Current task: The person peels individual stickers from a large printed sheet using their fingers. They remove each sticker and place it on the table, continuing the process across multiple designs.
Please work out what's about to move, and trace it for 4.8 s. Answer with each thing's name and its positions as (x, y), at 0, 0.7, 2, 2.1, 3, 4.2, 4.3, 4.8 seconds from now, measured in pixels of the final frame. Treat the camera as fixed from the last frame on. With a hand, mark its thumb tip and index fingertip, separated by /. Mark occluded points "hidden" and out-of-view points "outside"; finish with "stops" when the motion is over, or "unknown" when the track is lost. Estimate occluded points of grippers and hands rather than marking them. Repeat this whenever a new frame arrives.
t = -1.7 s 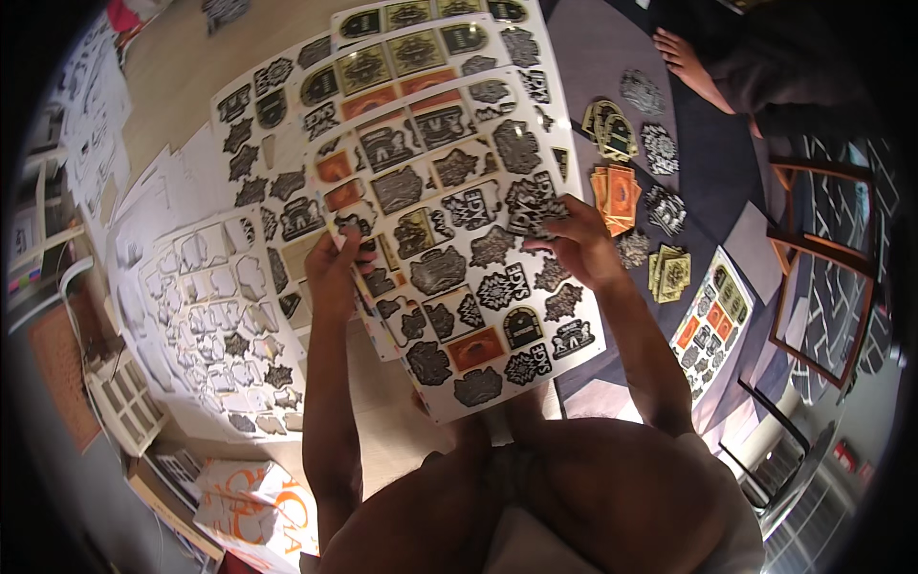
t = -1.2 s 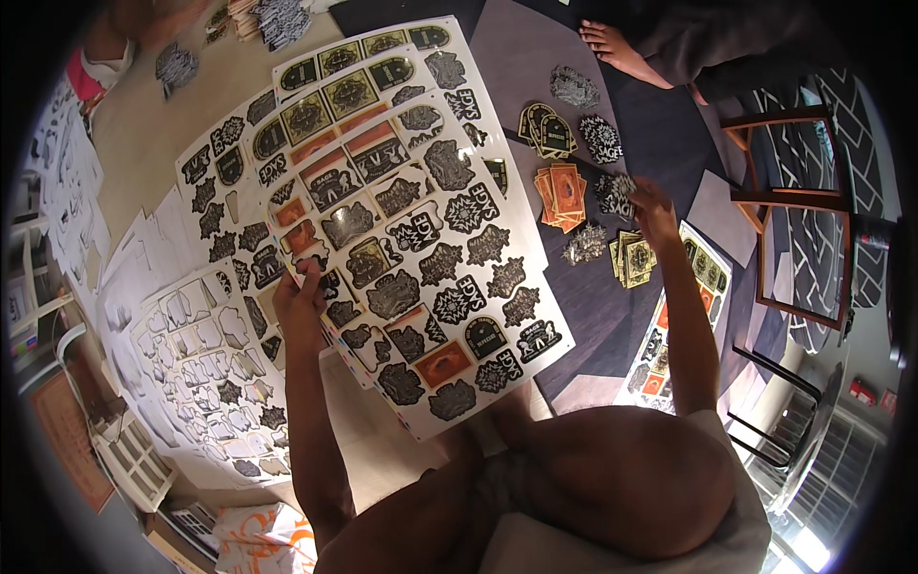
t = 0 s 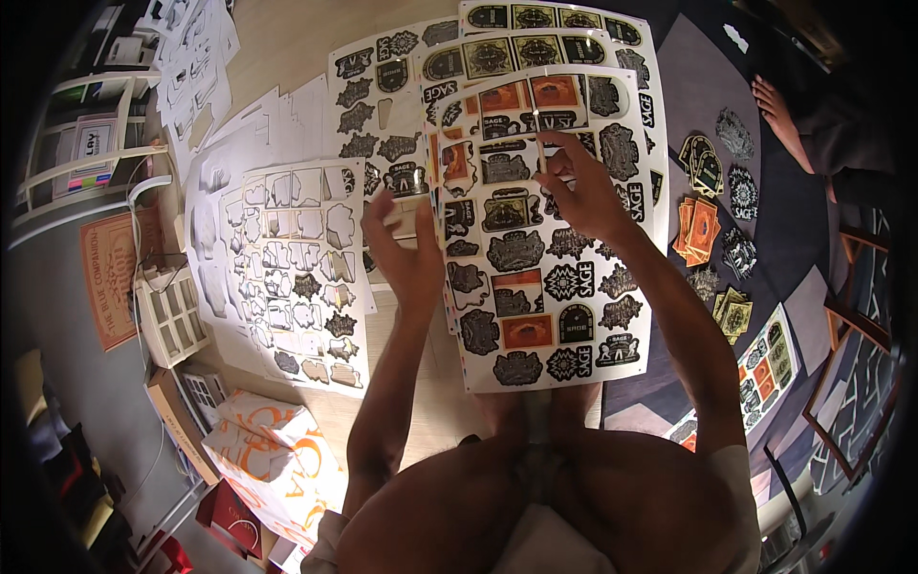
left hand: (427, 203)/(399, 193) (495, 225)/(484, 233) (495, 227)/(486, 249) (496, 234)/(488, 246) (503, 234)/(492, 213) (532, 231)/(520, 238) (532, 229)/(518, 236) (525, 261)/(519, 231)
right hand: (544, 175)/(540, 135) (521, 230)/(521, 227) (514, 266)/(512, 230) (516, 264)/(517, 227) (554, 253)/(555, 238) (543, 263)/(544, 232) (543, 264)/(545, 232) (566, 263)/(549, 236)

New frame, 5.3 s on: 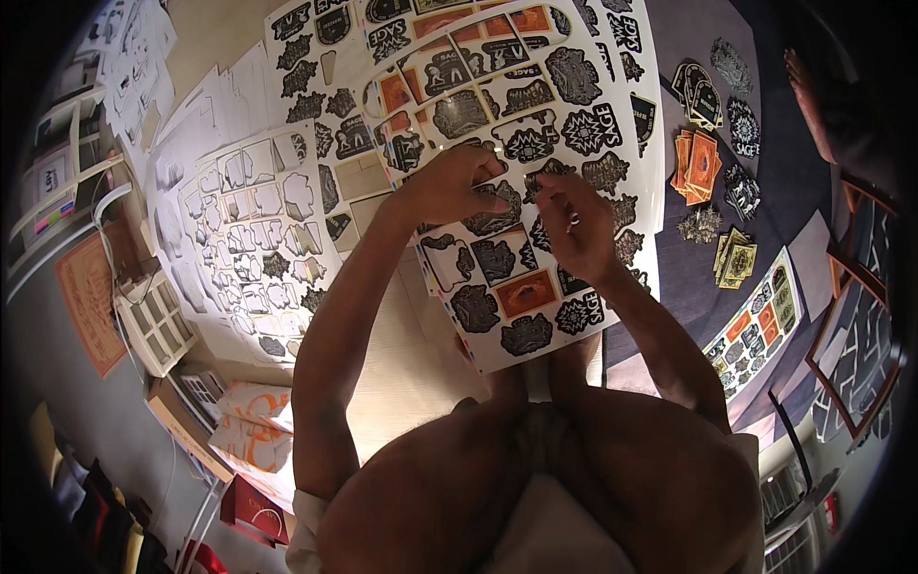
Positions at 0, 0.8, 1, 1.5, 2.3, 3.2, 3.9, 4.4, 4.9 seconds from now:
large printed sticker sheet: (509, 172) (507, 179) (511, 168) (509, 161) (511, 152) (507, 137) (510, 124) stops
gray ornate die-cut sticker: (493, 212) (491, 212) (496, 196) (732, 178) (742, 115) (727, 66) stops
gray ornate die-cut sticker: (473, 309) (473, 309) (473, 309) (473, 309) (473, 309) (473, 309) (460, 244) (464, 235) (460, 236)
left hand: (500, 208)/(496, 173) (480, 245)/(488, 177) (476, 240)/(490, 172) (492, 196)/(488, 170) (488, 175)/(490, 159) (422, 286)/(410, 293) (456, 230)/(456, 217) (461, 223)/(469, 225) (437, 219)/(456, 215)
right hand: (537, 208)/(533, 187) (506, 215)/(517, 214) (515, 203)/(524, 201) (730, 198)/(728, 195) (752, 135)/(749, 135) (541, 282)/(539, 264) (510, 234)/(494, 210) (510, 235)/(490, 212) (492, 236)/(494, 215)

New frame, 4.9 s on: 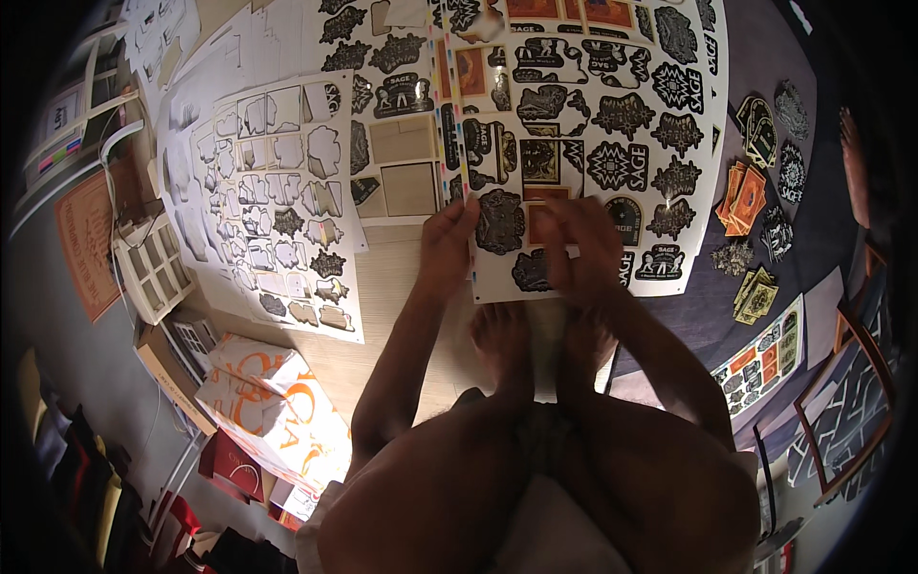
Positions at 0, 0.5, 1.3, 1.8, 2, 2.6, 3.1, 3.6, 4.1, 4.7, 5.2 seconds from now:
large printed sticker sheet: (571, 119) (569, 120) (568, 118) (575, 119) (573, 98) stops
gray ornate die-cut sticker: (499, 222) (510, 224) (791, 114) stops
gray ornate die-cut sticker: (534, 270) (534, 270) (534, 270) (534, 270) (534, 270) (534, 250) (534, 249) (532, 248) (538, 252) stops
left hand: (474, 199)/(493, 198) (467, 199)/(487, 209) (496, 242)/(482, 210) (510, 282)/(509, 264) (514, 266)/(508, 247) (521, 272)/(512, 243) (493, 240)/(504, 226) (505, 230)/(510, 223) (500, 248)/(502, 230) (511, 268)/(503, 249) (534, 250)/(529, 258)
right hand: (531, 228)/(538, 207) (518, 237)/(526, 229) (809, 138)/(812, 134) (551, 235)/(549, 223) (550, 207)/(549, 194) (541, 247)/(536, 223) (542, 258)/(537, 224) (534, 259)/(529, 221) (571, 247)/(572, 219) (567, 246)/(566, 222) (562, 218)/(562, 202)

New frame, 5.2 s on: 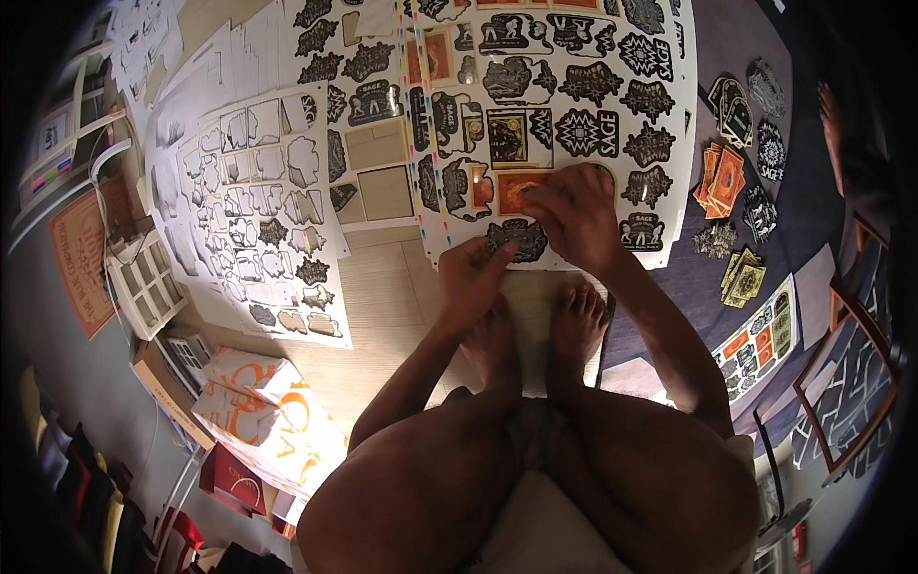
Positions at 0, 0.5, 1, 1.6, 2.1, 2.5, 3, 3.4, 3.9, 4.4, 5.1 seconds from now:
gray ornate die-cut sticker: (516, 240) (515, 241) (516, 241) (518, 241) (518, 240) (529, 284) (757, 159) (766, 87) stops
orange rectangular sticker: (524, 192) (524, 192) (524, 192) (524, 192) (524, 192) (524, 192) (524, 192) (524, 192) (524, 192) (524, 192) (526, 214)
left hand: (512, 245)/(508, 255) (512, 248)/(509, 254) (515, 244)/(510, 251) (516, 243)/(509, 251) (503, 234)/(503, 244) (505, 253)/(501, 258) (499, 274)/(491, 250) (457, 258)/(449, 249) (449, 249)/(430, 238) (474, 255)/(470, 257) (500, 226)/(486, 207)
right hand: (537, 212)/(535, 195) (525, 209)/(533, 192) (525, 211)/(540, 195) (535, 211)/(540, 195) (560, 225)/(566, 216) (563, 252)/(570, 233) (762, 172)/(756, 167) (779, 123)/(782, 121) (534, 194)/(542, 171) (531, 208)/(541, 178) (536, 191)/(530, 184)

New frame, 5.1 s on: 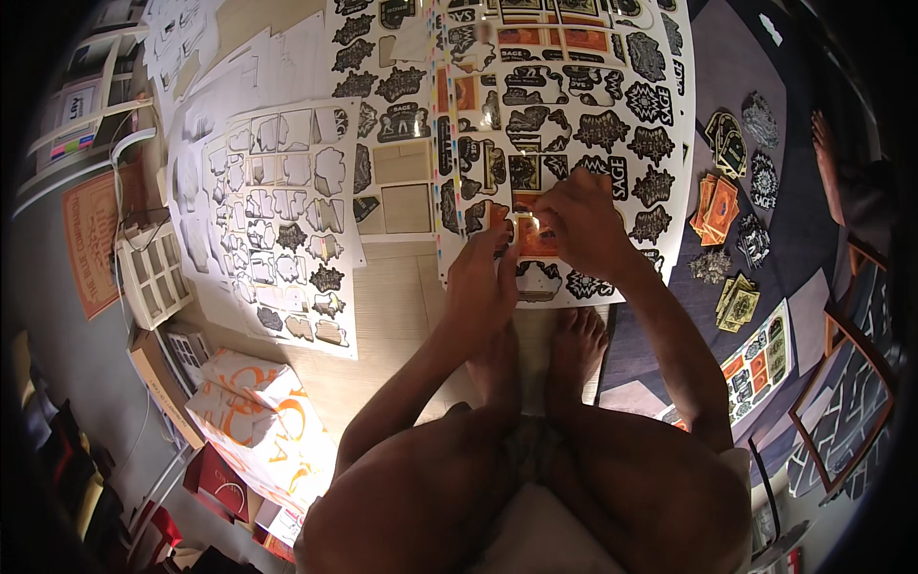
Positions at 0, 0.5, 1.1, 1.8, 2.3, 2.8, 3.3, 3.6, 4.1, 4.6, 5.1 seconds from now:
large printed sticker sheet: (556, 135) (558, 134) (557, 136) (554, 136) (546, 139) (543, 140) (547, 140) (545, 141) (545, 142) (542, 148) (542, 153)
orange rectangular sticker: (536, 235) (539, 237) (536, 232) (606, 228) (725, 214) (712, 223) (739, 229) (733, 219) (723, 209) stops
left hand: (511, 246)/(500, 227) (513, 230)/(509, 236) (515, 215)/(517, 226) (512, 213)/(516, 224) (502, 217)/(504, 225) (499, 216)/(501, 225) (500, 217)/(505, 226) (497, 220)/(502, 233) (491, 229)/(500, 232) (501, 235)/(482, 212) (544, 188)/(533, 202)
right hand: (546, 216)/(541, 209) (552, 225)/(547, 215) (533, 256)/(538, 230) (630, 235)/(624, 232) (730, 243)/(733, 233) (710, 248)/(717, 238) (751, 231)/(753, 214) (745, 199)/(752, 178) (654, 281)/(643, 277) (641, 291)/(637, 270) (626, 300)/(624, 274)

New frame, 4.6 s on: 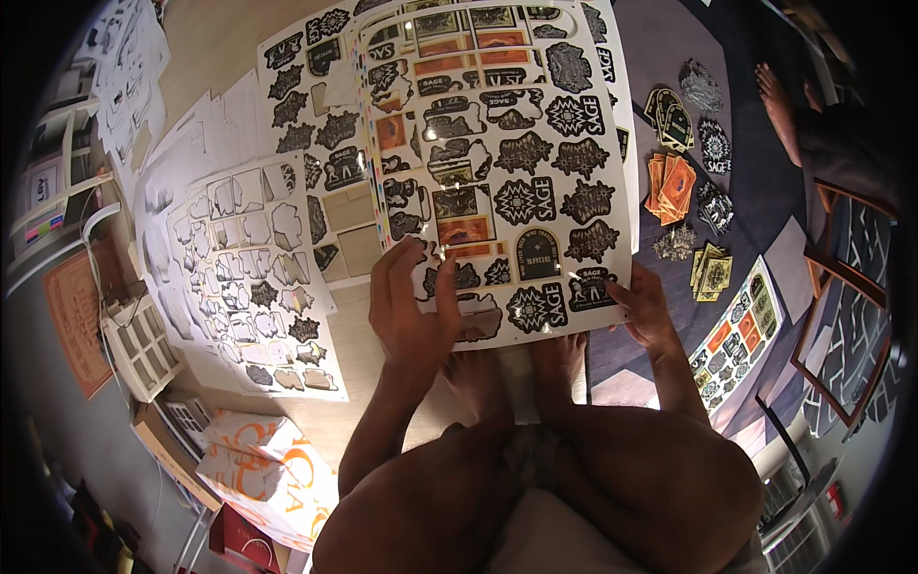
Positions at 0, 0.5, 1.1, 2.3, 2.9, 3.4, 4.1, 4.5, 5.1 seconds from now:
left hand: (453, 261)/(430, 244) (492, 204)/(485, 220) (524, 224)/(515, 207) (495, 200)/(504, 217) (492, 189)/(510, 193) (502, 191)/(511, 193) stops
right hand: (608, 284)/(601, 264) (594, 295)/(588, 270) (579, 234)/(577, 210) (518, 222)/(539, 213) (519, 223)/(529, 228) (515, 214)/(524, 226) (517, 218)/(518, 222) (504, 216)/(510, 216) (510, 220)/(509, 214)

